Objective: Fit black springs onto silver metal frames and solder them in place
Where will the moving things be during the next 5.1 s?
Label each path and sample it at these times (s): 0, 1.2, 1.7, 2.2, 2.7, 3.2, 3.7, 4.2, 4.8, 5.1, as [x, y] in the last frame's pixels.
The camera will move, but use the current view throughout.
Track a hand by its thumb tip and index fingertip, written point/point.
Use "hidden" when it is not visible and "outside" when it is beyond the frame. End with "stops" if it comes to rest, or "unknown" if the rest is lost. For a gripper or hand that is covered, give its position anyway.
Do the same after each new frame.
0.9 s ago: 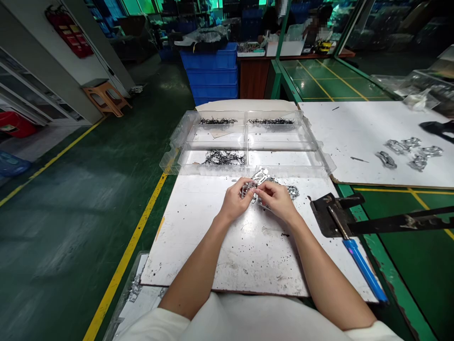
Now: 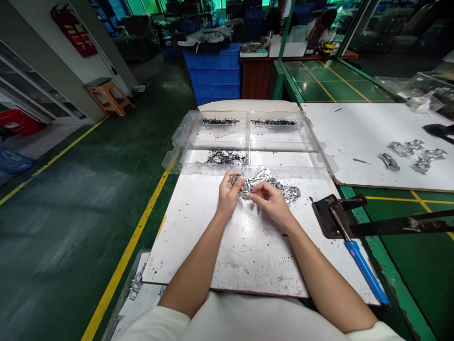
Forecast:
silver metal frame: [243, 187] [239, 188] [242, 189] [245, 189] [256, 191] [255, 193] [256, 190] [261, 191] stops
left hand: [243, 177]/[240, 175] [249, 181]/[245, 179] [253, 185]/[250, 183] [252, 186]/[252, 181] [257, 192]/[264, 178] [258, 193]/[266, 183] [256, 192]/[265, 181] [260, 194]/[268, 186] [257, 188]/[258, 175] [261, 191]/[261, 178]
right hand: [248, 195]/[253, 194] [248, 197]/[254, 197] [249, 199]/[261, 205] [250, 198]/[261, 201] [257, 192]/[266, 195] [259, 191]/[269, 199] [257, 192]/[266, 197] [260, 193]/[264, 203] [256, 193]/[263, 197] [259, 190]/[265, 195]

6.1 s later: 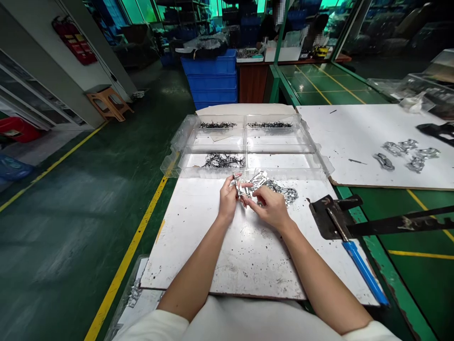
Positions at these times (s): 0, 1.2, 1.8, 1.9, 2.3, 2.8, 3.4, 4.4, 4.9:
blue-handled soldering iron: [350, 249] [350, 249] [350, 249] [350, 249] [350, 249] [350, 249] [353, 247] [431, 290] outside
silver metal frame: [240, 189] [243, 185] [256, 193] [257, 204] [257, 204] [257, 204] [251, 202] [246, 227] [241, 259]
left hand: [241, 181]/[240, 175] [245, 185]/[240, 176] [243, 184]/[240, 183] [242, 184]/[240, 186] [240, 184]/[239, 187] [245, 209]/[255, 199] [258, 208]/[255, 205] [264, 218]/[254, 219] [234, 216]/[250, 216]
right hand: [247, 199]/[254, 200] [261, 186]/[261, 190] [260, 185]/[260, 188] [258, 186]/[260, 189] [270, 183]/[267, 182] [291, 183]/[288, 176] [372, 274]/[355, 261] outside outside

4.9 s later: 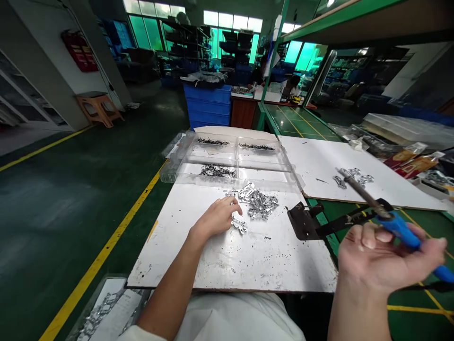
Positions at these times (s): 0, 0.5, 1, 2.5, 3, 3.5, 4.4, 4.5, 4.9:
blue-handled soldering iron: [394, 223] [387, 196] [310, 191] [313, 180] [293, 191] [286, 195] [282, 197] stops
silver metal frame: [238, 225] [242, 207] [252, 189] [228, 188] [225, 190] [231, 187] stops
left hand: [227, 214]/[240, 215] [242, 214]/[238, 215] [254, 198]/[250, 196] [232, 184]/[236, 195] [234, 186]/[230, 200] [237, 189]/[231, 202] stops
right hand: [439, 241]/[407, 229] [423, 206]/[385, 206] [327, 190]/[313, 193] [321, 178]/[313, 178] [308, 184]/[295, 189] [293, 187]/[287, 194] [287, 187]/[285, 195] stops

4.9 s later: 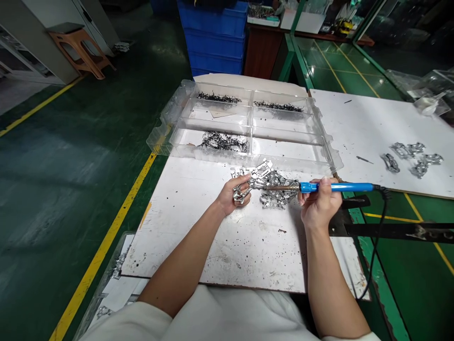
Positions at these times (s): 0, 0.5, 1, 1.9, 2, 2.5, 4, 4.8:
silver metal frame: [242, 192] [242, 191] [242, 191] [242, 192] [242, 192] [242, 192] [241, 188] [239, 182]
left hand: [251, 175]/[240, 190] [251, 175]/[241, 190] [252, 175]/[241, 190] [253, 175]/[241, 190] [253, 175]/[241, 190] [253, 175]/[241, 190] [246, 170]/[240, 187] [238, 165]/[238, 180]
right hand: [325, 179]/[319, 187] [323, 178]/[317, 188] [325, 178]/[317, 187] [323, 178]/[317, 187] [324, 178]/[317, 187] [324, 178]/[317, 187] [336, 180]/[321, 188] [317, 183]/[309, 189]

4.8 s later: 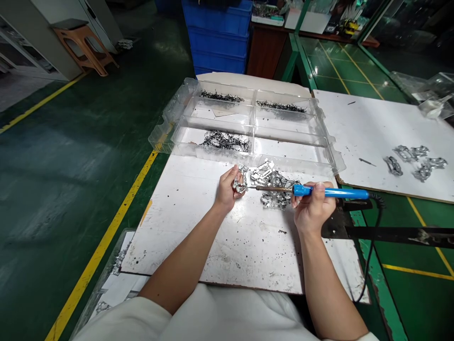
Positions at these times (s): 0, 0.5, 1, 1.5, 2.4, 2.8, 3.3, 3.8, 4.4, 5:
blue-handled soldering iron: [304, 190] [302, 190] [302, 190] [301, 190] [301, 190] [316, 191] [354, 195] [343, 248] [336, 239] [377, 187]
silver metal frame: [240, 182] [240, 182] [240, 182] [240, 183] [240, 182] [238, 180] [207, 198] [205, 210] stops
silver metal frame: [238, 174] [238, 174] [238, 174] [238, 174] [238, 174] [238, 174] [238, 174] [238, 174] [230, 169] [240, 173]
left hand: [239, 165]/[239, 179] [240, 165]/[239, 180] [240, 165]/[239, 180] [240, 165]/[239, 181] [240, 165]/[239, 181] [238, 163]/[237, 179] [212, 204]/[201, 208] [216, 204]/[203, 203] [236, 179]/[233, 177] [243, 160]/[242, 177]
right hand: [319, 184]/[311, 190] [316, 184]/[312, 190] [315, 184]/[310, 190] [315, 184]/[311, 190] [314, 184]/[309, 189] [336, 185]/[324, 192] [364, 206]/[358, 192] [390, 264]/[344, 240] [353, 244]/[335, 228] [422, 187]/[378, 189]

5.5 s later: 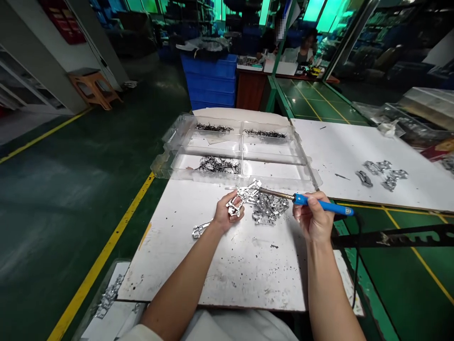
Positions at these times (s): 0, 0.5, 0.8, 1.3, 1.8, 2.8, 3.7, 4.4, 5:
blue-handled soldering iron: [303, 200] [304, 209] [301, 209] [296, 212] [294, 212] [292, 212] [292, 212] [293, 213] [285, 213]
left hand: [238, 189]/[234, 205] [244, 193]/[240, 208] [244, 194]/[239, 209] [238, 196]/[231, 210] [240, 196]/[232, 210] [241, 196]/[233, 210] [241, 196]/[233, 210] [232, 189]/[231, 204] [229, 188]/[231, 202]
right hand: [309, 199]/[308, 204] [310, 201]/[309, 211] [307, 201]/[308, 213] [303, 202]/[304, 215] [300, 201]/[299, 215] [297, 202]/[299, 215] [297, 202]/[299, 215] [300, 203]/[300, 216] [291, 205]/[291, 216]

